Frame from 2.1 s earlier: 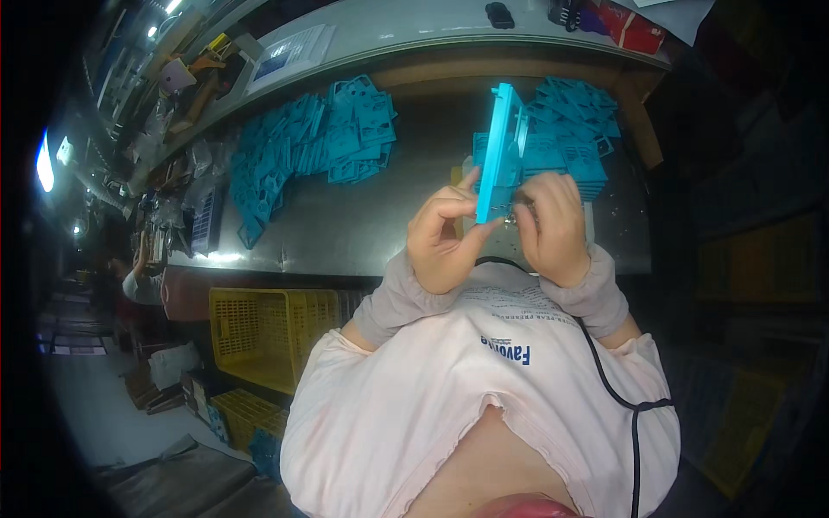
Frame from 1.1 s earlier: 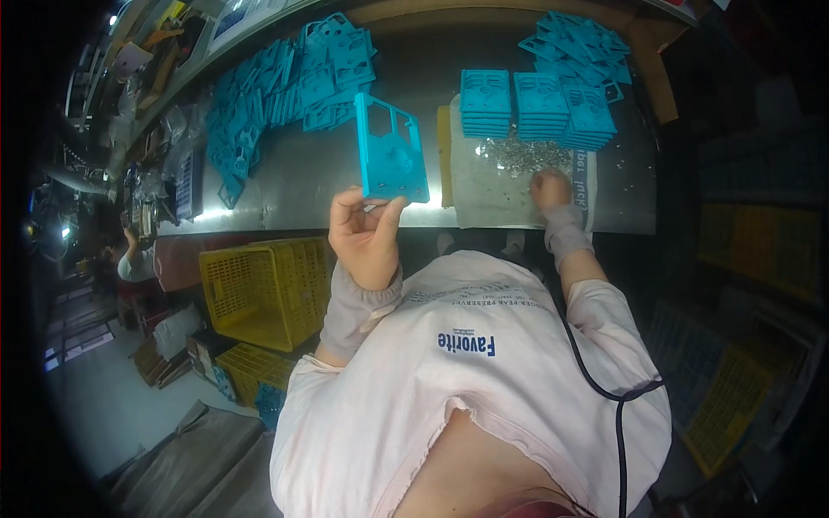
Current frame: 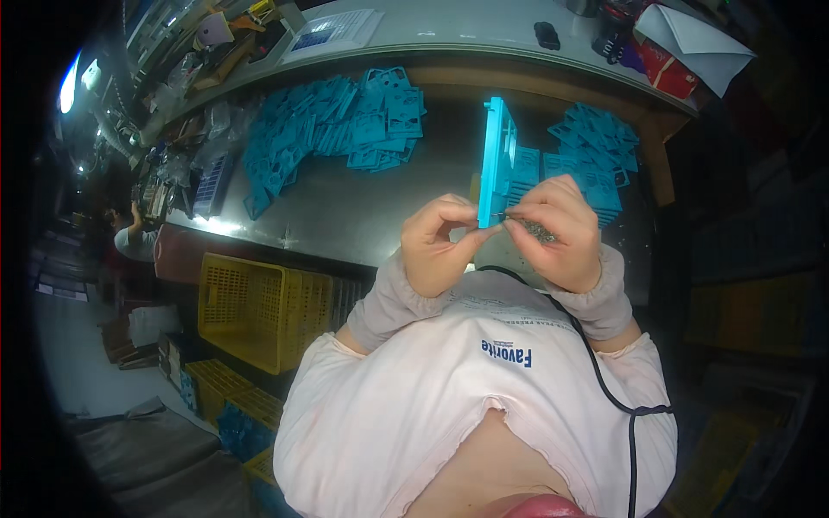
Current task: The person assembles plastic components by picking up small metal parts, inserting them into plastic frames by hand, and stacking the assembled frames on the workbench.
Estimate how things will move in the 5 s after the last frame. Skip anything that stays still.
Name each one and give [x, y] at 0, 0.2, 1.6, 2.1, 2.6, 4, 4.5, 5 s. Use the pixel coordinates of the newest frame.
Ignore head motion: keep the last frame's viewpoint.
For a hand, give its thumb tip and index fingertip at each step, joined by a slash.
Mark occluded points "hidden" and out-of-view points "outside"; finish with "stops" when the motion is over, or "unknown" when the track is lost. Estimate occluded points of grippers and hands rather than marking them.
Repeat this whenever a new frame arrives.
teal plastic frame: [496, 162] [506, 163] [520, 175] [522, 174] [473, 176] [456, 187] [456, 175] [480, 157]
left hand: [493, 233]/[479, 215] [496, 233]/[487, 221] [499, 243]/[499, 232] [510, 242]/[505, 228] [469, 227]/[456, 205] [453, 231]/[439, 208] [458, 221]/[445, 208] [480, 204]/[469, 185]
right hand: [515, 224]/[518, 215] [520, 223]/[523, 214] [525, 251]/[527, 246] [540, 235]/[542, 232] [532, 252]/[532, 248] [530, 257]/[532, 256] [535, 250]/[535, 249] [510, 186]/[512, 177]

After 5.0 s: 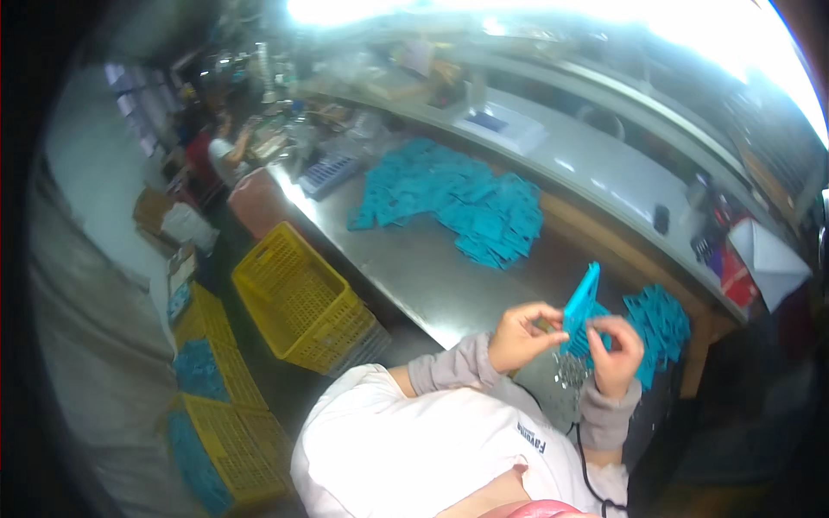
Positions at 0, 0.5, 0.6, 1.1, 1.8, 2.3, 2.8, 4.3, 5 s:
teal plastic frame: [582, 302] [603, 302] [606, 303] [618, 304] [582, 296] [562, 287] [570, 295] [582, 311] [593, 319]
left hand: [563, 336]/[564, 318] [571, 345]/[580, 326] [573, 347]/[580, 330] [584, 349]/[593, 334] [559, 342]/[563, 326] [544, 331]/[546, 319] [552, 338]/[555, 330] [560, 353]/[564, 337] [565, 358]/[572, 344]
right hand: [590, 332]/[596, 327] [593, 332]/[601, 325] [592, 337]/[601, 328] [603, 340]/[612, 335] [575, 330]/[577, 331] [561, 321]/[564, 316] [567, 333]/[570, 331] [580, 341]/[585, 331] [587, 348]/[595, 340]

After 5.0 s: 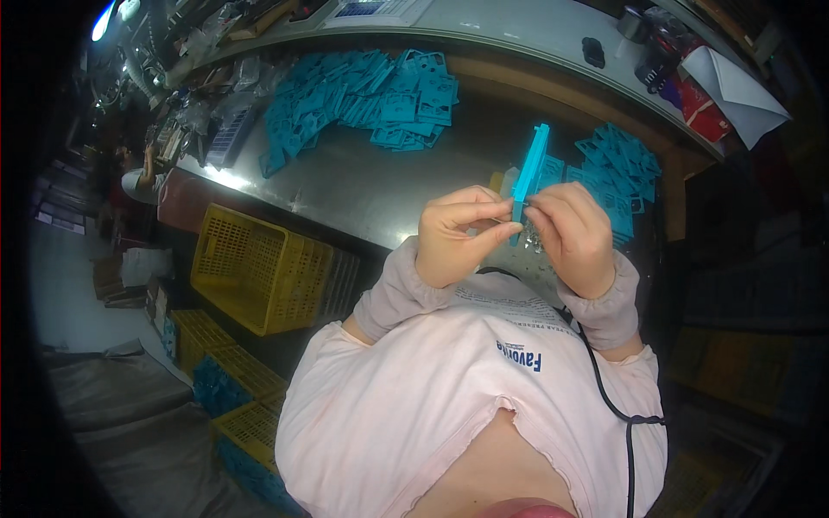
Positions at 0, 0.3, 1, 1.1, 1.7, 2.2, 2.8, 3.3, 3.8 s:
teal plastic frame: [530, 175] [538, 180] [554, 185] [560, 187] [572, 189] [565, 183] [568, 185] [566, 191] [567, 198]
left hand: [512, 231]/[513, 213] [517, 235]/[519, 216] [528, 244]/[531, 231] [533, 246]/[536, 233] [542, 242]/[549, 225] [538, 240]/[546, 226] [538, 237]/[548, 223] [537, 244]/[543, 229] [540, 251]/[547, 230]
right hand: [532, 213]/[539, 202] [534, 218]/[538, 208] [543, 227]/[549, 228] [552, 226]/[556, 225] [562, 225]/[568, 218] [549, 237]/[554, 230] [553, 241]/[556, 236] [557, 231]/[559, 224] [560, 233]/[562, 227]

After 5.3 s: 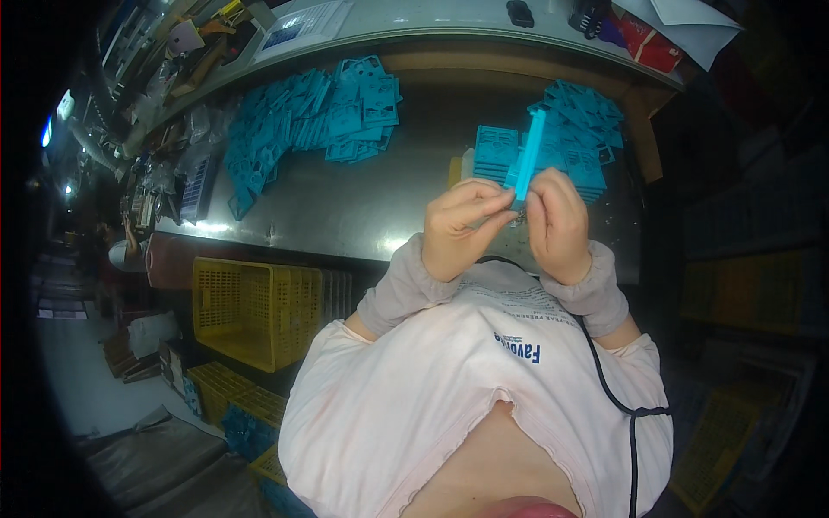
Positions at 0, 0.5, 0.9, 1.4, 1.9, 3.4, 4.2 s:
teal plastic frame: [528, 155] [534, 169] [570, 143] [589, 101] [596, 113] hidden hidden
teal plastic frame: [586, 170] [586, 170] [586, 170] [586, 170] [586, 170] [644, 193] [500, 213]
left hand: [505, 212]/[514, 192] [512, 221]/[497, 161] [540, 179]/[552, 133] [577, 113]/[581, 111] [583, 151]/[584, 128] [618, 245]/[645, 232] [497, 245]/[490, 229]
right hand: [525, 198]/[529, 196] [532, 203]/[537, 194] [587, 211]/[597, 217] [623, 305]/[625, 312] [642, 311]/[643, 317] [669, 217]/[666, 205] [563, 238]/[564, 235]

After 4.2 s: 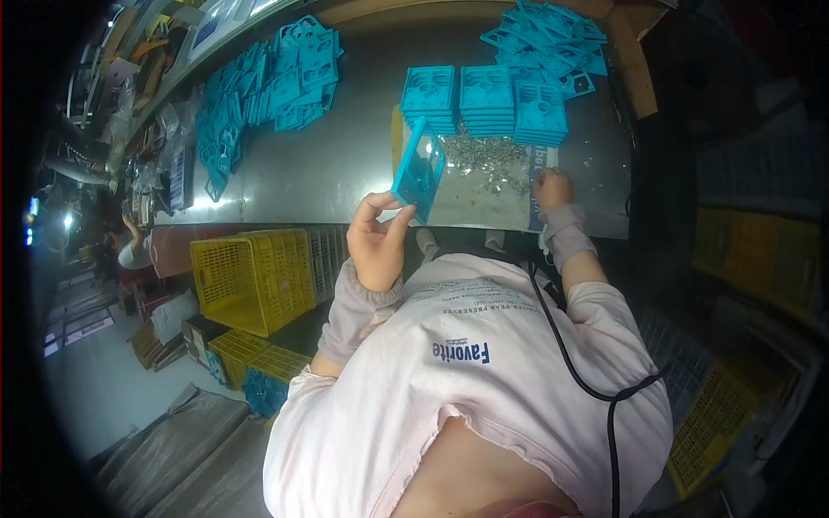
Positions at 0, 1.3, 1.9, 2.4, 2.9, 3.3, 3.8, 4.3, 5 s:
teal plastic frame: [420, 171] [439, 106] [439, 107] [444, 126] [432, 128] [416, 129] [432, 125] [413, 139] [404, 133]
left hand: [412, 212]/[400, 195] [434, 203]/[411, 182] [437, 212]/[406, 203] [442, 234]/[410, 241] [433, 231]/[402, 240] [424, 231]/[391, 236] [435, 221]/[405, 214] [418, 200]/[400, 187] [410, 189]/[390, 176]
right hand: [537, 180]/[540, 177] [468, 193]/[469, 187] [466, 193]/[468, 187] [468, 203]/[471, 195] [450, 207]/[460, 208] [457, 221]/[460, 212] [454, 201]/[466, 207] [539, 163]/[540, 161] [530, 162]/[537, 160]

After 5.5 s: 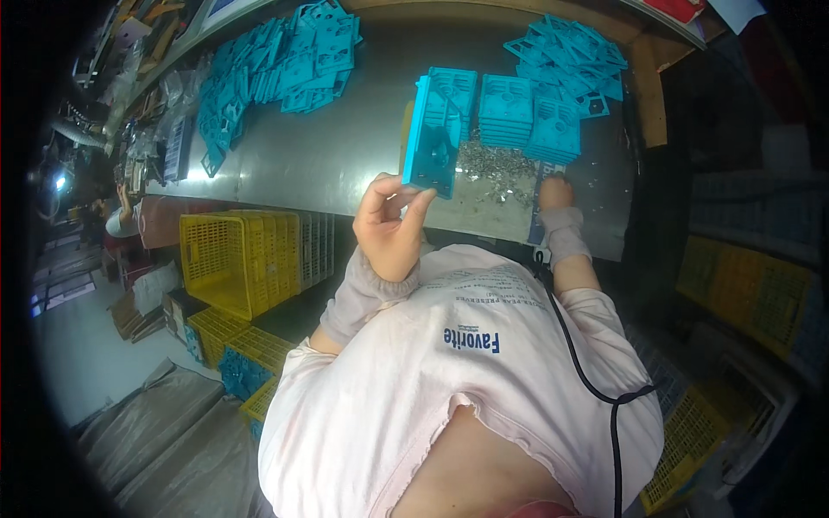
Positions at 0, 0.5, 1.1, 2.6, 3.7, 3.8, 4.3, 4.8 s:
teal plastic frame: [431, 139] [433, 146] [469, 132] [269, 206] [257, 223] [248, 229] [235, 234] [245, 233]
left hand: [432, 197]/[411, 179] [425, 198]/[406, 182] [468, 213]/[458, 199] [304, 251]/[289, 253] [287, 271]/[274, 275] [284, 273]/[268, 276] [273, 275]/[258, 280] [282, 279]/[266, 285]
right hand: [547, 185]/[547, 186] [543, 178]/[540, 178] [492, 193]/[489, 186] [312, 231]/[301, 230] [299, 244]/[286, 245] [286, 251]/[272, 252] [281, 255]/[264, 261] [287, 253]/[267, 250]

